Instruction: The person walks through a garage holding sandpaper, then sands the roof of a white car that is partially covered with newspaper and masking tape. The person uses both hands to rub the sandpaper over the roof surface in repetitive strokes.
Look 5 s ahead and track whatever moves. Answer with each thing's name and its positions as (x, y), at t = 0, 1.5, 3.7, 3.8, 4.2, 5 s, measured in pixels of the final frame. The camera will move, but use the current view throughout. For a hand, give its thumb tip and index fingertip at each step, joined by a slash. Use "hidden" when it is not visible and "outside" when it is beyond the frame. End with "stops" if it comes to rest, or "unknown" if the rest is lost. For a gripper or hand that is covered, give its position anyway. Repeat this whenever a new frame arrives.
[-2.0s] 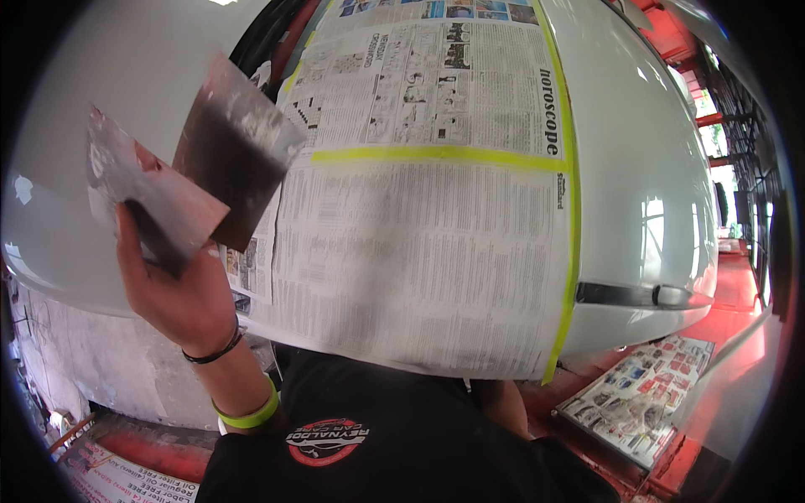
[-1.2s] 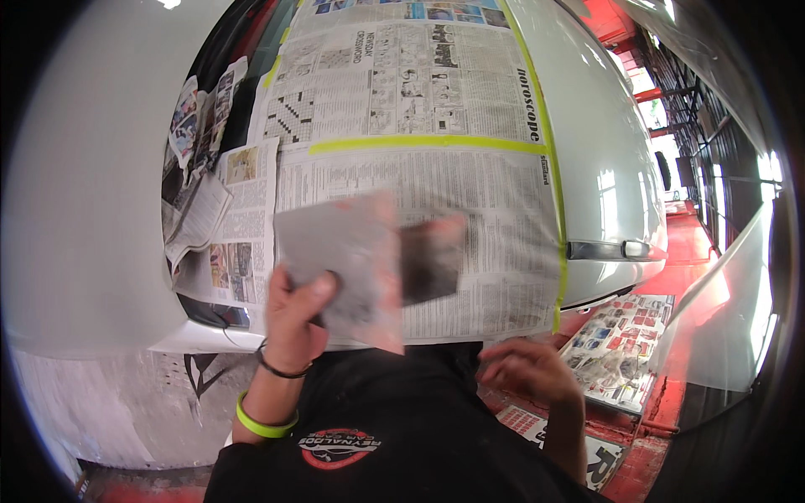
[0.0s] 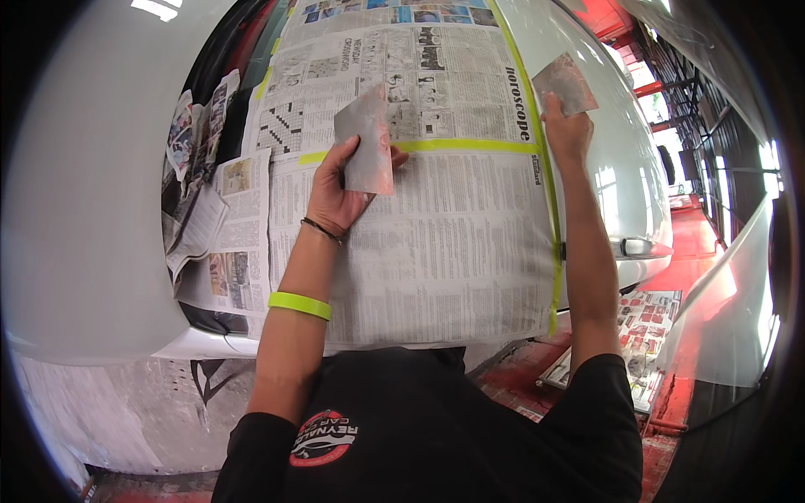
dark gray metal putty spreader: (565, 88) (554, 62) (552, 70) (552, 70) (555, 74) (535, 35)
right hand: (549, 95)/(550, 104) (539, 77)/(550, 97) (541, 86)/(557, 107) (541, 86)/(557, 108) (544, 87)/(557, 106) (527, 48)/(541, 64)

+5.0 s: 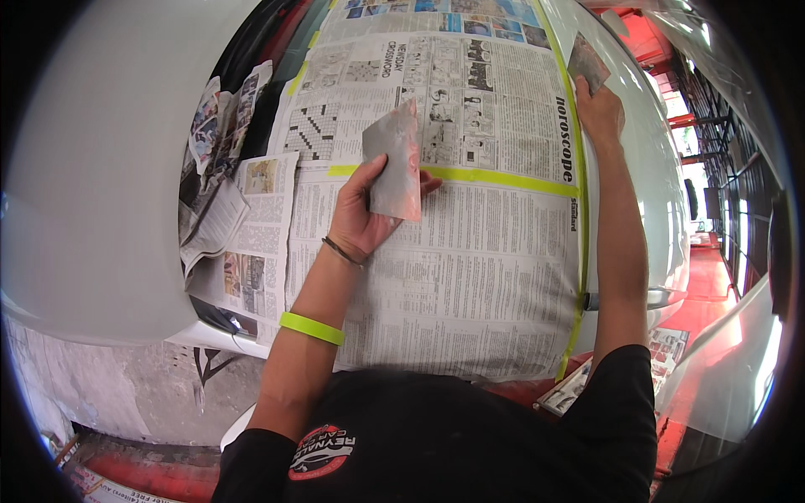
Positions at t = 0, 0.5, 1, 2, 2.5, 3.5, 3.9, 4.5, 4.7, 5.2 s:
silver metal putty spreader with pink edge: (394, 162) (395, 161) (395, 160) (395, 153) (393, 156) (373, 187) (367, 217) (305, 279) (243, 234) (344, 255)
dark gray metal putty spreader: (587, 64) (586, 64) (590, 73) (601, 112) (621, 160) (531, 311) (553, 280) (387, 296) (384, 300) (392, 316)
left hand: (381, 157)/(408, 151) (382, 156)/(410, 149) (382, 155)/(409, 146) (384, 153)/(411, 145) (380, 153)/(405, 144) (352, 189)/(379, 177) (360, 221)/(366, 196) (306, 291)/(306, 265) (233, 247)/(233, 227) (342, 269)/(348, 241)
right hand: (578, 77)/(589, 95) (577, 78)/(589, 95) (580, 89)/(592, 108) (590, 129)/(596, 147) (609, 170)/(607, 171) (557, 324)/(557, 296) (551, 301)/(564, 262) (394, 326)/(362, 309) (383, 345)/(350, 326) (372, 403)/(356, 350)

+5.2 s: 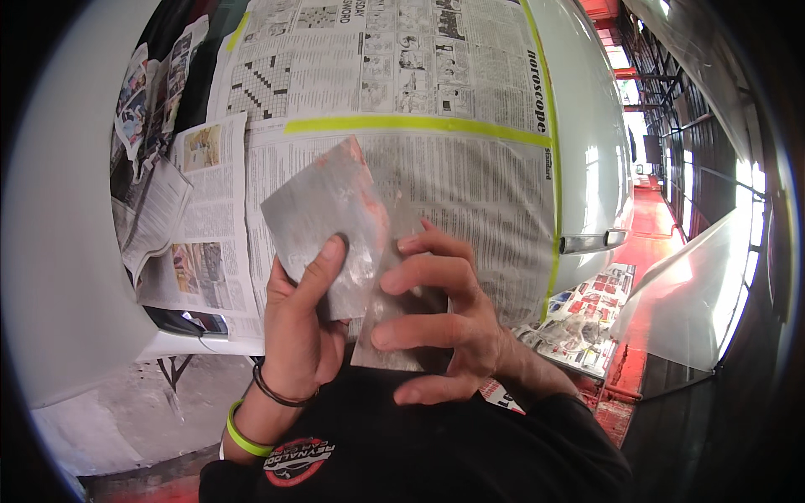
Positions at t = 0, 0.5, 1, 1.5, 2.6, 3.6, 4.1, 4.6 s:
silver metal putty spreader with pink edge: (332, 226) (339, 288) (367, 296) (449, 227) (517, 21) (523, 53) (497, 25) (490, 31)
dark gray metal putty spreader: (405, 289) (452, 276) (460, 276) (517, 278) (587, 76) (568, 133) (588, 123) (583, 95)
left hand: (335, 244)/(331, 209) (334, 306)/(317, 256) (378, 316)/(365, 284) (460, 233)/(446, 196) (514, 13)/(518, 10) (525, 49)/(524, 40) (503, 21)/(500, 12) (483, 2)/outside
right hand: (398, 387)/(380, 338) (450, 338)/(432, 328) (449, 330)/(428, 313) (499, 341)/(511, 319) (573, 89)/(593, 62) (565, 155)/(558, 136) (590, 137)/(585, 113) (590, 102)/(582, 83)

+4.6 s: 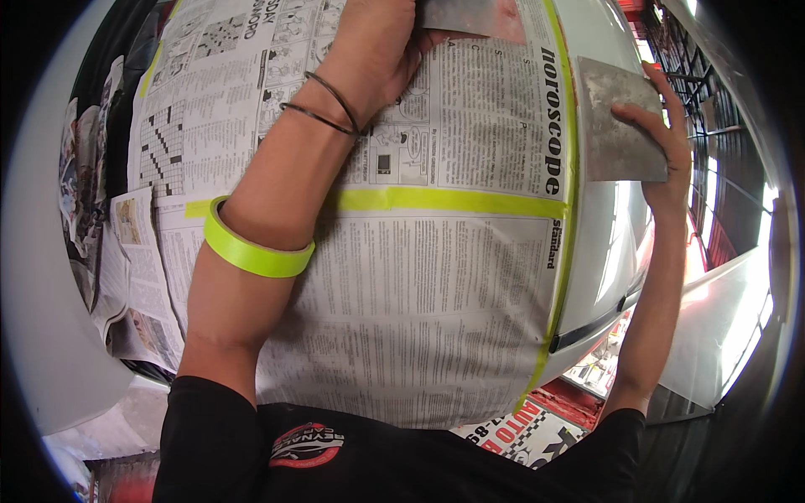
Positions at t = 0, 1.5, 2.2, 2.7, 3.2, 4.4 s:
silver metal putty spreader with pink edge: (472, 15) (471, 19) (470, 13) (469, 2) outside outside
dark gray metal putty spreader: (623, 122) (621, 123) (616, 117) (615, 116) (614, 122) (609, 142)
right hand: (630, 132)/(622, 104) (630, 130)/(614, 110) (633, 120)/(617, 108) (636, 122)/(614, 104) (633, 122)/(616, 108) (631, 136)/(616, 132)

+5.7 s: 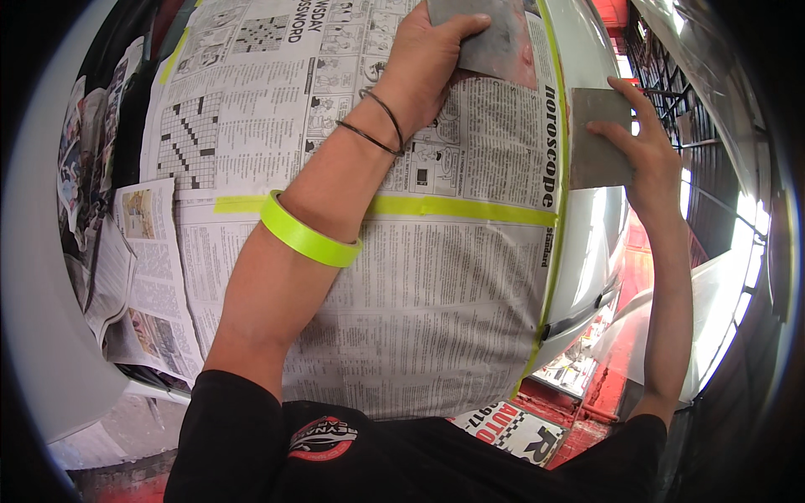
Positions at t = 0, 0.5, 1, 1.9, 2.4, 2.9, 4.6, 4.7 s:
silver metal putty spreader with pink edge: (485, 35) (484, 35) (483, 32) (561, 3) (472, 38) (463, 36) (475, 42) (475, 40)
dark gray metal putty spreader: (601, 137) (595, 124) (649, 114) (661, 187) (597, 177) (588, 162) (625, 174) (625, 172)
left hand: (488, 19)/(487, 0) (485, 16)/(487, 2) (489, 13)/outside outside (463, 33)/(455, 17) (456, 31)/(447, 14) (468, 39)/(463, 21) (472, 39)/(467, 21)
right hand: (619, 144)/(602, 129) (612, 124)/(594, 116) (663, 129)/(646, 97) (658, 200)/(660, 179) (620, 178)/(604, 181) (609, 156)/(599, 170) (638, 194)/(637, 170) (638, 191)/(641, 166)

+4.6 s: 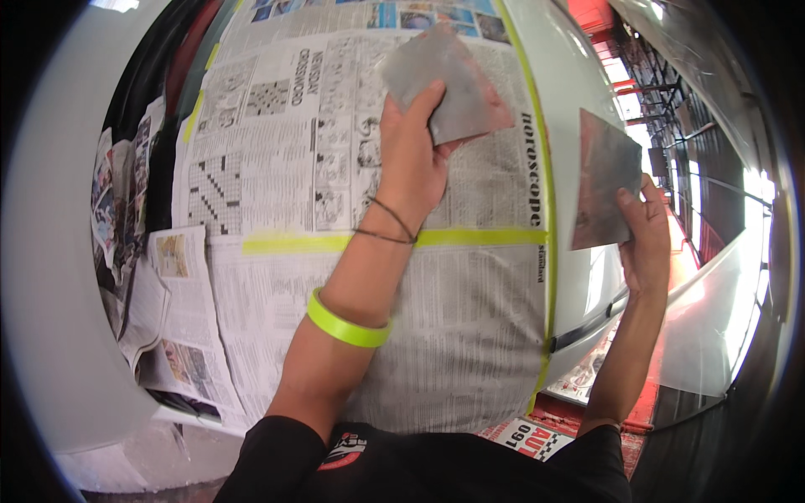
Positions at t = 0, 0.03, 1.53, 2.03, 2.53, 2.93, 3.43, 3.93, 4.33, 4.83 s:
silver metal putty spreader with pink edge: (445, 86) (444, 84) (462, 63) (484, 66) (434, 84) (484, 121) (483, 125) (467, 114) (440, 108) (438, 111)
dark gray metal putty spreader: (606, 180) (605, 177) (570, 137) (591, 131) (636, 283) (587, 268) (546, 245) (564, 218) (592, 144) (588, 133)
left hand: (437, 85)/(433, 67) (439, 85)/(436, 66) (475, 64)/(459, 34) (473, 60)/(473, 36) (430, 81)/(440, 71) (486, 116)/(491, 101) (490, 120)/(492, 103) (475, 106)/(473, 89) (421, 76)/(418, 55) (419, 73)/(425, 53)
right hand: (620, 196)/(618, 173) (619, 193)/(620, 168) (565, 168)/(544, 146) (588, 163)/(578, 130) (620, 289)/(649, 252) (593, 278)/(587, 250) (566, 255)/(543, 231) (586, 223)/(564, 199) (597, 161)/(583, 128) (596, 143)/(575, 120)

